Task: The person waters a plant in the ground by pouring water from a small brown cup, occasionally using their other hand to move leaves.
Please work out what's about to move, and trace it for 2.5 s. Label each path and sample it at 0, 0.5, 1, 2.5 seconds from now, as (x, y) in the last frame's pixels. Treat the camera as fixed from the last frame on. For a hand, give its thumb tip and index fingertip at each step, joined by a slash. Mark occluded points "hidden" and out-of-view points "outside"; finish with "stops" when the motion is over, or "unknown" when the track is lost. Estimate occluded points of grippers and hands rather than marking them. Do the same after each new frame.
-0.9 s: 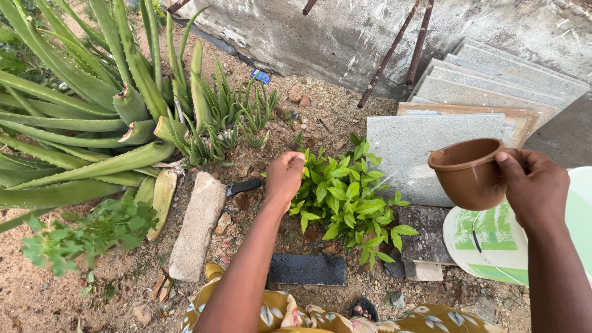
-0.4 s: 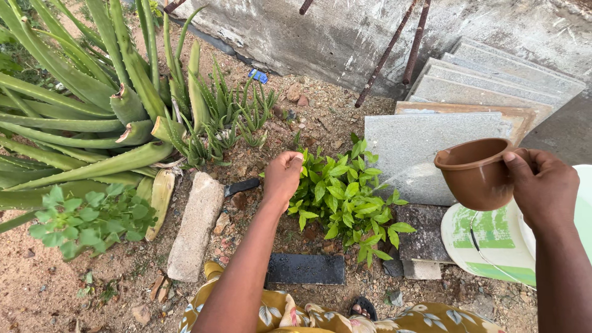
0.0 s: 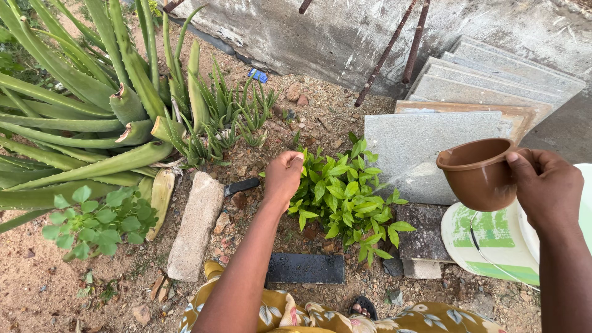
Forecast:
small brown cup: (480, 173) (486, 178) (488, 190) (452, 192)
right hand: (513, 156)/(518, 161) (521, 161)/(526, 165) (524, 175)/(530, 179) (483, 180)/(491, 176)

